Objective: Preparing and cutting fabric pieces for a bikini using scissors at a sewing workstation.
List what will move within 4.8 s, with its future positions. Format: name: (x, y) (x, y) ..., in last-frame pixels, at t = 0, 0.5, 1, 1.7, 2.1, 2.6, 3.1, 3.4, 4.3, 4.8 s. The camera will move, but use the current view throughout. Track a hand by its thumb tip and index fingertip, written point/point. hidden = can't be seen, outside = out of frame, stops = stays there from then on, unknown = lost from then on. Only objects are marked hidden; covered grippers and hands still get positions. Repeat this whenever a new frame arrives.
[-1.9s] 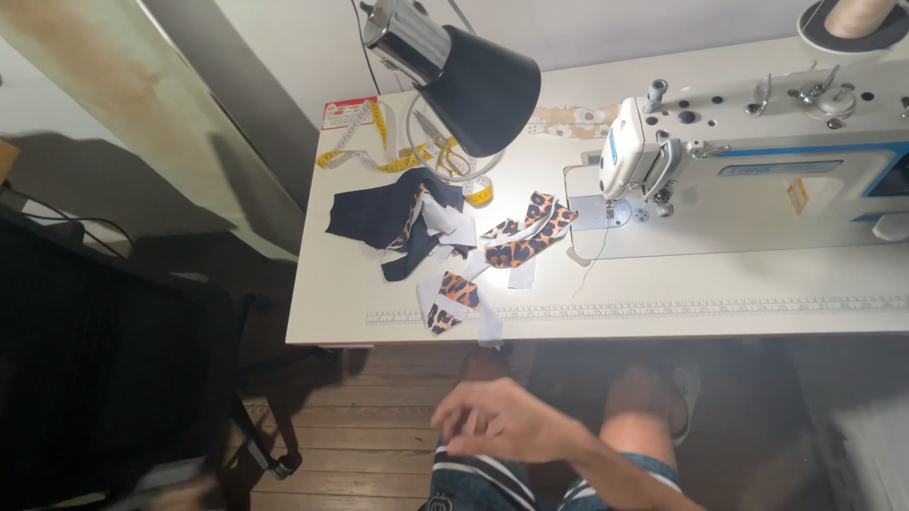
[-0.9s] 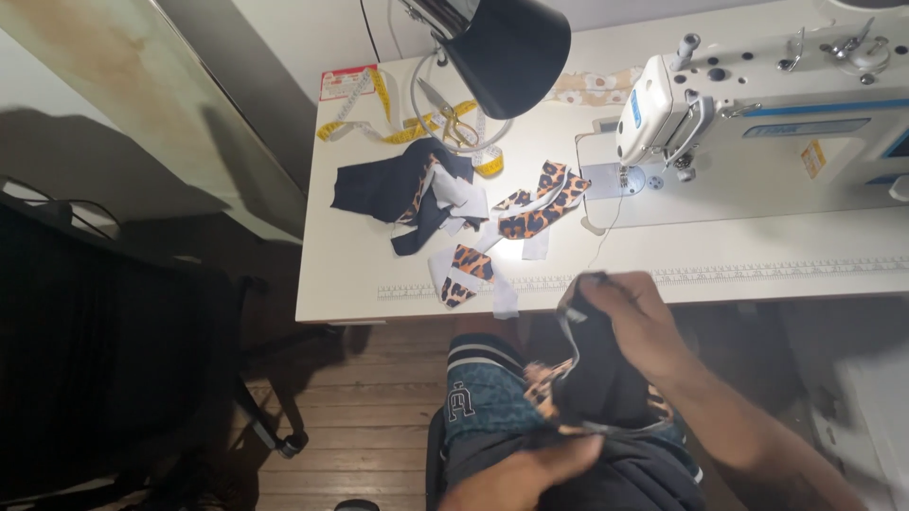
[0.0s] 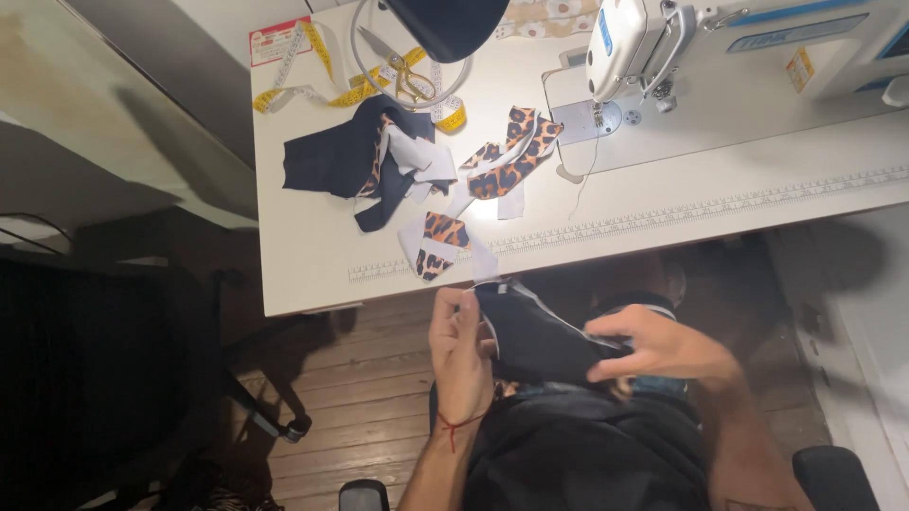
black and leopard-print bikini piece: (540, 343) (493, 342) (550, 349) (550, 352) (555, 342) (599, 360) (538, 380) (503, 352) (351, 278) (281, 284)
gold-handled scissors: (398, 64) (398, 64) (398, 64) (398, 64) (398, 64) (398, 64) (398, 64) (398, 64) (434, 82) (370, 316)
left hand: (465, 298)/(468, 322) (381, 339)/(390, 349) (465, 369)/(455, 339) (539, 321)/(530, 322) (554, 322)/(543, 323) (569, 350)/(574, 349) (562, 359)/(565, 366) (498, 318)/(503, 319) (352, 245)/(353, 245) (311, 266)/(310, 274)
right hand: (582, 376)/(597, 371) (622, 289)/(619, 274) (583, 306)/(589, 310) (587, 321)/(547, 296) (568, 336)/(573, 323) (592, 365)/(607, 322) (593, 312)/(592, 325) (461, 118)/(454, 119) (449, 118)/(453, 96) (380, 354)/(391, 385)

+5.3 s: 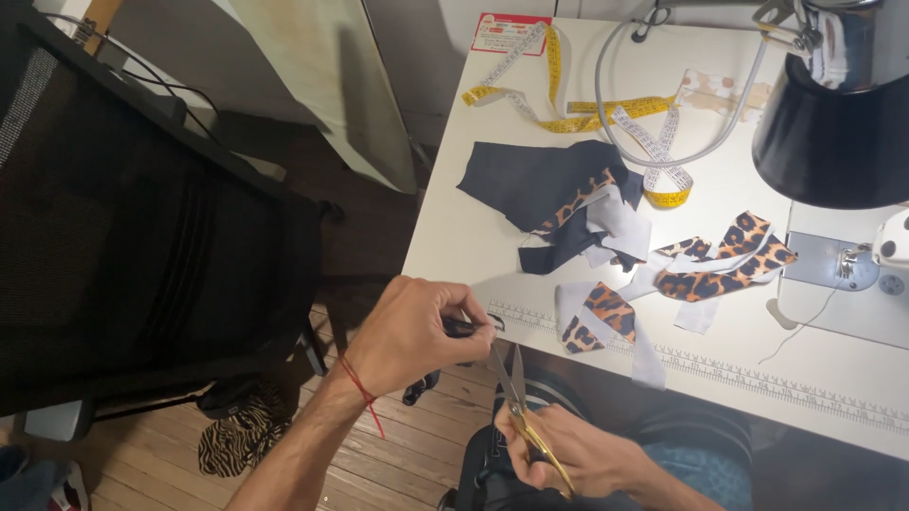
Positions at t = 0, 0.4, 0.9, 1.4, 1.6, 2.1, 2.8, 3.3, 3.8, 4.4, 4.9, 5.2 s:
black and leopard-print bikini piece: (460, 329) (466, 337) (429, 348) (492, 360) (504, 391) (526, 414) (518, 426) (454, 394) (444, 354) (421, 328) (411, 359) (498, 426)
gold-handled scissors: (518, 412) (516, 394) (513, 342) (607, 349) (644, 351) (699, 387) (690, 394) (580, 433) (509, 384) (491, 336) (462, 268) (466, 262)
left hand: (492, 335)/(485, 342) (488, 348)/(483, 351) (475, 307)/(468, 315) (476, 342)/(480, 334) (500, 391)/(512, 381) (553, 428)/(528, 398) (543, 421)/(532, 402) (493, 394)/(490, 381) (487, 360)/(480, 357) (456, 315)/(451, 312) (438, 359)/(437, 343) (500, 425)/(491, 399)
right hand: (535, 464)/(529, 460) (510, 439)/(516, 424) (513, 389)/(515, 393) (533, 392)/(535, 342) (525, 387)/(576, 363) (548, 422)/(610, 393) (554, 420)/(606, 392) (564, 480)/(583, 485) (501, 445)/(515, 422) (481, 381)/(500, 379) (484, 306)/(495, 282) (485, 307)/(485, 301)

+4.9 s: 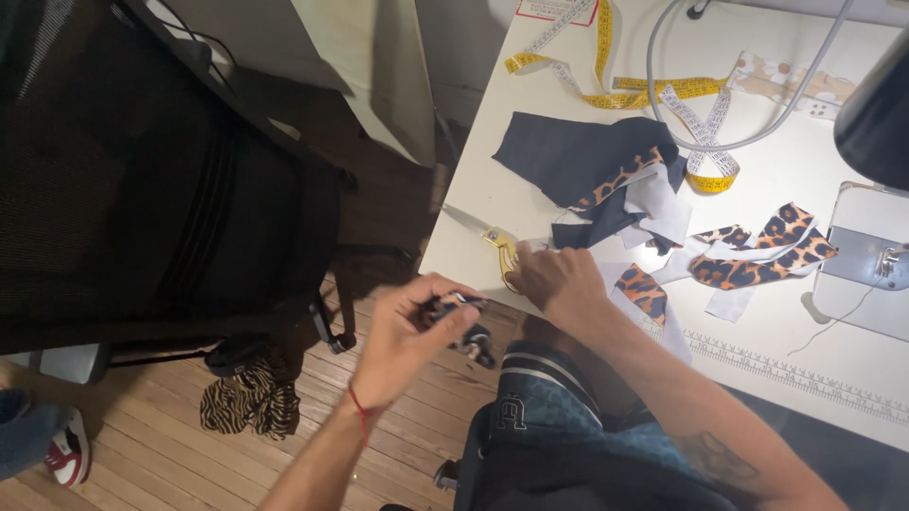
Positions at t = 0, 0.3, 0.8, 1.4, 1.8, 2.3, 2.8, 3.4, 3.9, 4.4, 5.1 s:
black and leopard-print bikini piece: (457, 319) (551, 389) (645, 475) (689, 485) (657, 454) (657, 420) (727, 441) (693, 439) (700, 437) (690, 419) (693, 417)
leopard-print fabric strip with white backing: (675, 268) (675, 268) (675, 268) (675, 268) (673, 288) (700, 339) (738, 384) (762, 363) (765, 363) (753, 356) (752, 352)
left hand: (486, 321)/(484, 305) (553, 388)/(545, 363) (654, 473)/(654, 469) outside (666, 449)/(661, 454) (650, 410)/(648, 406) (709, 425)/(704, 423) (737, 488)/(722, 445) (722, 459)/(719, 447) (685, 437)/(685, 422) (695, 443)/(686, 413)
right hand: (516, 278)/(528, 255) (526, 277)/(523, 271) (687, 494)/(702, 488) (743, 308)/(747, 299) (698, 369)/(698, 360) (863, 371)/(843, 344) outside (748, 459)/(771, 430) (741, 474)/(768, 449) (697, 468)/(747, 442) (727, 459)/(734, 450)

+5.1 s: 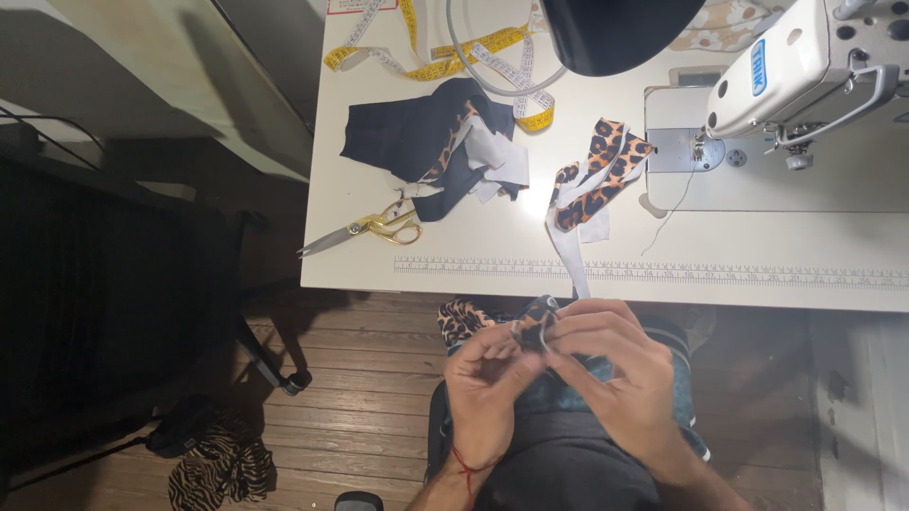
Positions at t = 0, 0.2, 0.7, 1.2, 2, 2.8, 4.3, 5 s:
black and leopard-print bikini piece: (523, 334) (524, 337) (519, 338) (518, 343) (519, 345) (520, 357) (534, 189) (537, 200)
leopard-print fabric strip with white backing: (570, 258) (569, 259) (569, 259) (571, 260) (567, 262) (567, 269) (555, 195) (556, 194)
left hand: (537, 356)/(525, 332) (519, 343)/(521, 334) (540, 366)/(542, 344) (545, 365)/(536, 354) (552, 369)/(545, 358) (542, 378)/(546, 373) (695, 184)/(686, 174) (686, 189)/(680, 182)
right hand: (547, 359)/(553, 349) (560, 378)/(566, 370) (570, 332)/(567, 330) (574, 356)/(602, 331) (579, 371)/(610, 325) (591, 387)/(620, 356) (702, 206)/(703, 199) (723, 230)/(707, 198)

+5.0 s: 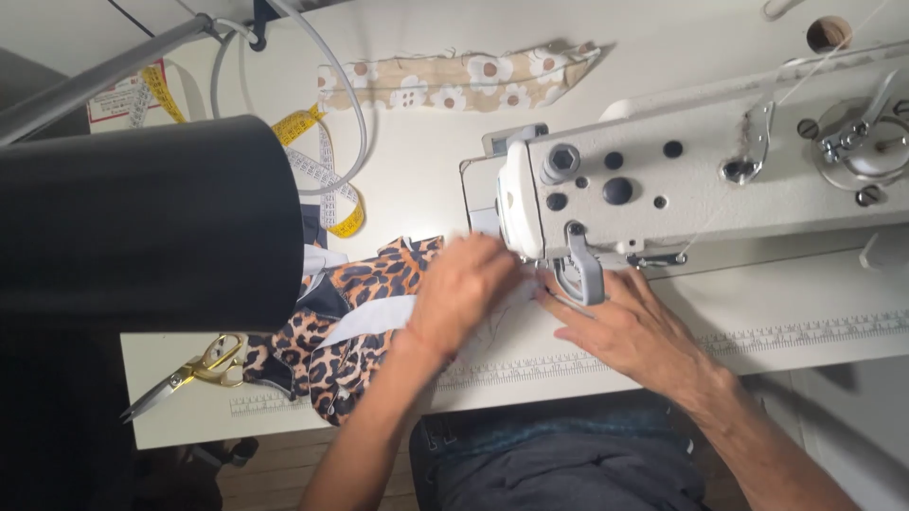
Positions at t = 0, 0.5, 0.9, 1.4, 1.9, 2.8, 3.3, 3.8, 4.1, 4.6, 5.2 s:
black and leopard-print bikini piece: (355, 334) (367, 320) (370, 322) (369, 325) (370, 321) (365, 324) (348, 325) (374, 312) (370, 307) stops
leopard-print fabric strip with white backing: (381, 315) (394, 309) (393, 311) (396, 309) (394, 305) (397, 311) (479, 293) (401, 310) (397, 294) stops
left hand: (524, 278)/(517, 269) (528, 304)/(535, 285) (528, 307)/(536, 288) (527, 301)/(536, 291) (520, 290)/(529, 283) (525, 252)/(509, 254) (471, 194)/(470, 192) (529, 310)/(537, 293) (525, 289)/(527, 276) (524, 279)/(524, 271) (528, 275)/(524, 265)
right hand: (557, 332)/(538, 296) (560, 330)/(555, 292) (556, 325)/(540, 290) (556, 329)/(543, 291) (550, 325)/(542, 282) (548, 331)/(539, 291) (551, 332)/(542, 292) (550, 334)/(540, 290) (549, 327)/(547, 277) (546, 323)/(541, 272) (536, 326)/(540, 263)

